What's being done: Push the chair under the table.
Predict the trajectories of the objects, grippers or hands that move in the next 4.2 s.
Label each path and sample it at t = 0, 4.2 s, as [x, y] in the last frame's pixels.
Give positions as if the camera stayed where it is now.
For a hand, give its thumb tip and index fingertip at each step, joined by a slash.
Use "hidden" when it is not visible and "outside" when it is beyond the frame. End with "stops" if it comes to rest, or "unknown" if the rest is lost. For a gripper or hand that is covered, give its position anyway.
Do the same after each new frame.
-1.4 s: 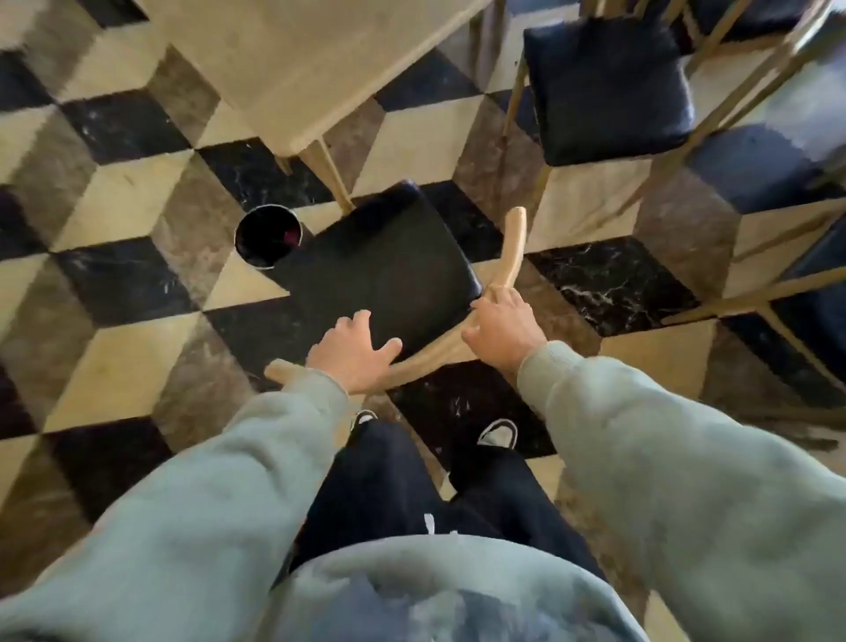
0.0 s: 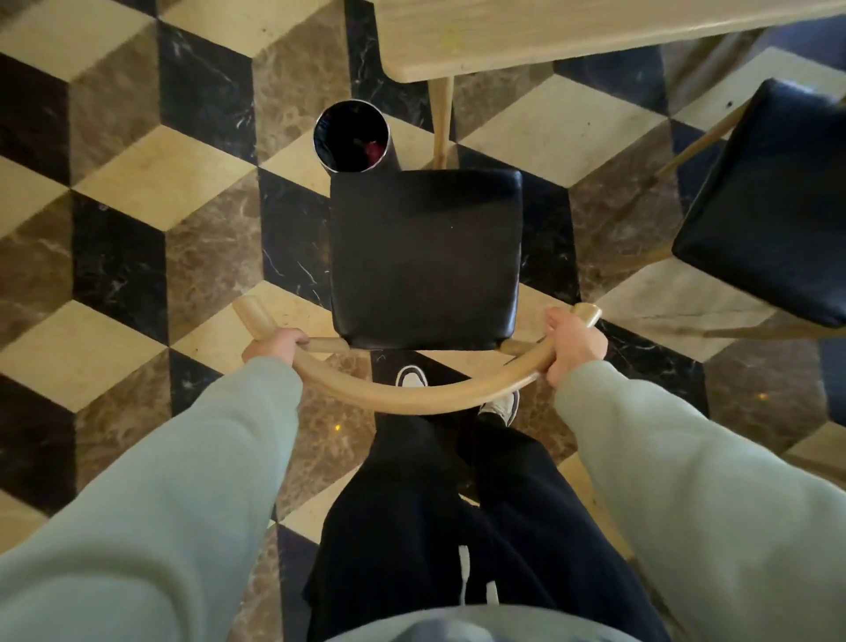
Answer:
wooden chair with black seat: [426, 265] [546, 163]
left hand: [309, 331]/[290, 346] [498, 170]/[482, 154]
right hand: [545, 309]/[556, 322] [754, 75]/[755, 80]

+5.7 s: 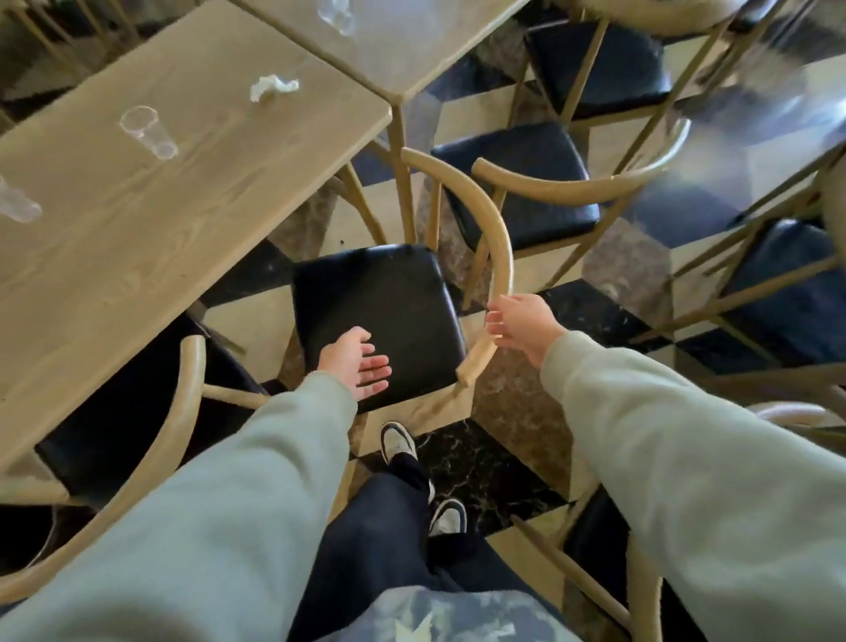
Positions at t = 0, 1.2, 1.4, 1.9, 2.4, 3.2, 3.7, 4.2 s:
wooden chair with black seat: [386, 318] [377, 313] [385, 318] [379, 323] [379, 328] [378, 319] [358, 299] [339, 280]
left hand: [368, 338]/[376, 350] [417, 265]/[421, 266] [414, 309]/[419, 310] [451, 358]/[461, 370] [455, 351]/[452, 357] [430, 356]/[436, 354] unknown
right hand: [489, 300]/[487, 304] [448, 173]/[454, 175] [449, 175]/[457, 175] [448, 181]/[459, 177] [427, 177]/[433, 179] [424, 171]/[425, 173] unknown

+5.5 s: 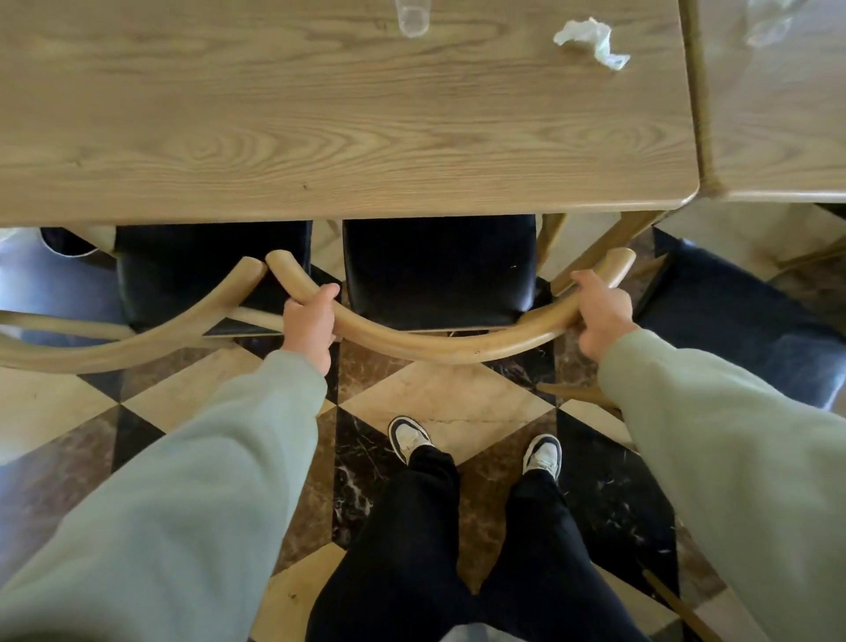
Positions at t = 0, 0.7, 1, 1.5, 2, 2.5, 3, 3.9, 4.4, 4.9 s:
wooden chair with black seat: [740, 324] [740, 324] [740, 324] [736, 374] [727, 373] [739, 372] [748, 318] [752, 268] [753, 269] [768, 262]
left hand: [336, 291]/[307, 294] [547, 369]/[527, 396] [703, 371]/[669, 381] [753, 407]/[707, 392] [727, 381]/[725, 384] [748, 385]/[727, 380] [751, 340]/[731, 338] [790, 272]/[792, 259] [786, 269]/[800, 258] outside/[802, 284]
right hand: [574, 274]/[579, 286] [644, 369]/[624, 362] [826, 415]/[819, 415] outside outside outside outside outside outside outside

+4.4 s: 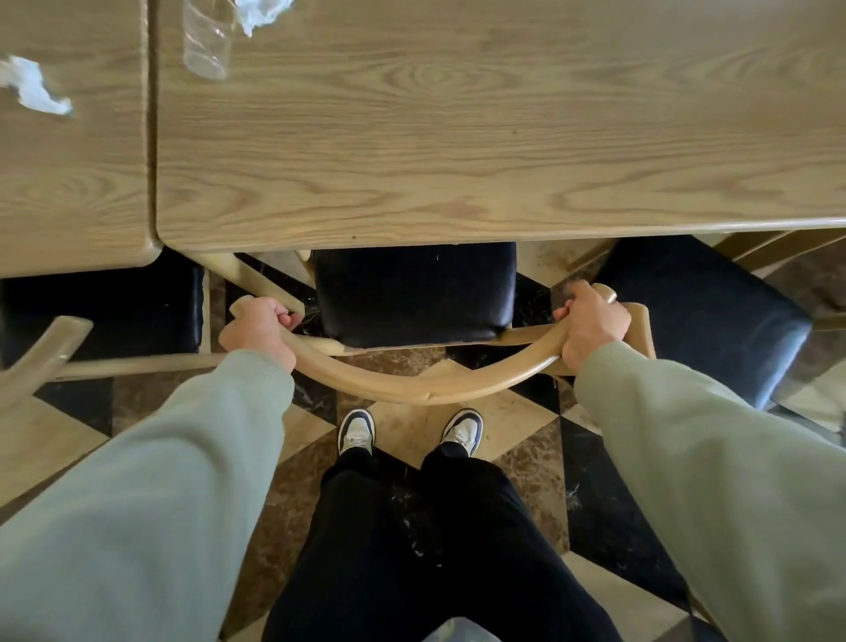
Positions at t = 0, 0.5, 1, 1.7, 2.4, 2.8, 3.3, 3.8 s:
wooden chair with black seat: [416, 294] [417, 290] [429, 271] stops
wooden chair with black seat: [707, 315] [707, 315] [707, 315] [649, 319] [640, 331] [647, 337] [640, 342] [648, 325]
left hand: [281, 321]/[275, 312] [311, 328]/[283, 340] [455, 405]/[429, 415] [719, 408]/[643, 381] [664, 357]/[616, 342] [662, 366]/[608, 344] [646, 407]/[591, 394] [650, 399]/[595, 393]
right hand: [571, 290]/[574, 296] [574, 308]/[574, 320] [699, 463]/[680, 450] outside outside outside outside outside

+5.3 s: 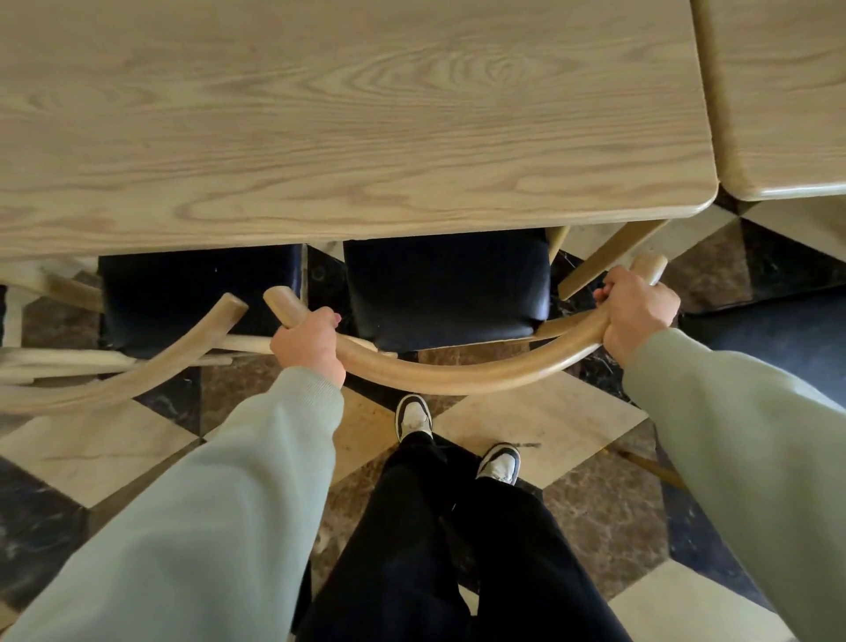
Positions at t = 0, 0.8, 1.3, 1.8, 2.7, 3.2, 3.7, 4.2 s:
wooden chair with black seat: [447, 289] [445, 285] [455, 271] stops
wooden chair with black seat: [780, 338] [780, 338] [780, 338] [780, 338] outside outside outside outside
left hand: [337, 312]/[302, 322] [326, 311]/[313, 319] [362, 354]/[354, 375] [634, 351]/[612, 385] outside outside outside outside
right hand: [610, 281]/[615, 278] [602, 284]/[614, 285] [624, 330]/[611, 335] outside outside outside outside outside

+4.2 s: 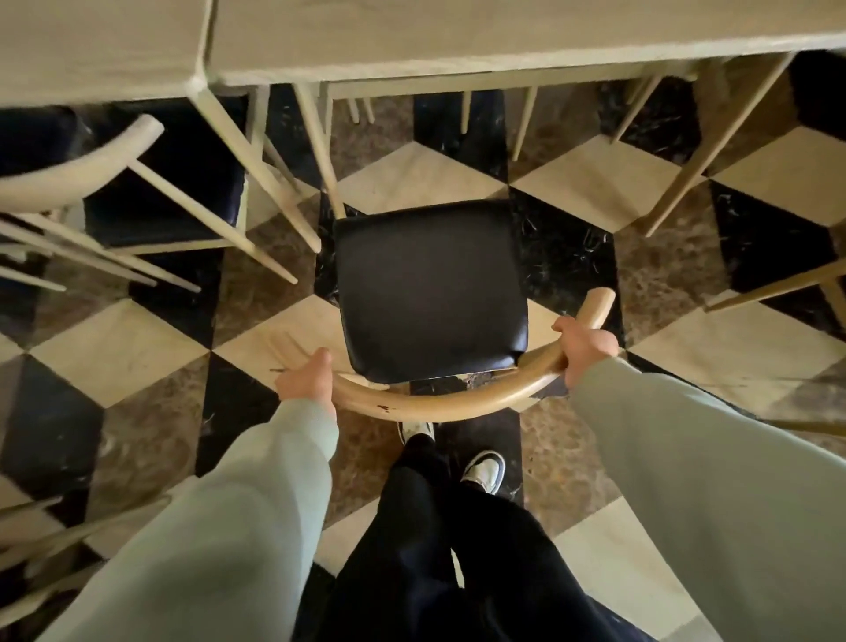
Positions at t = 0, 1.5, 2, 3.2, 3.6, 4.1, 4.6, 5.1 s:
wooden chair with black seat: [432, 294] [418, 172] [408, 165] [401, 131] [401, 131] [401, 131] hidden hidden
left hand: [322, 350]/[302, 372] [310, 154]/[294, 172] [300, 138]/[277, 157] [310, 188]/[319, 209] [525, 198]/[519, 217] outside outside outside
right hand: [555, 322]/[564, 337] [516, 120]/[527, 120] [499, 121]/[510, 123] [530, 143]/[530, 163] [752, 241]/[732, 246] outside outside outside

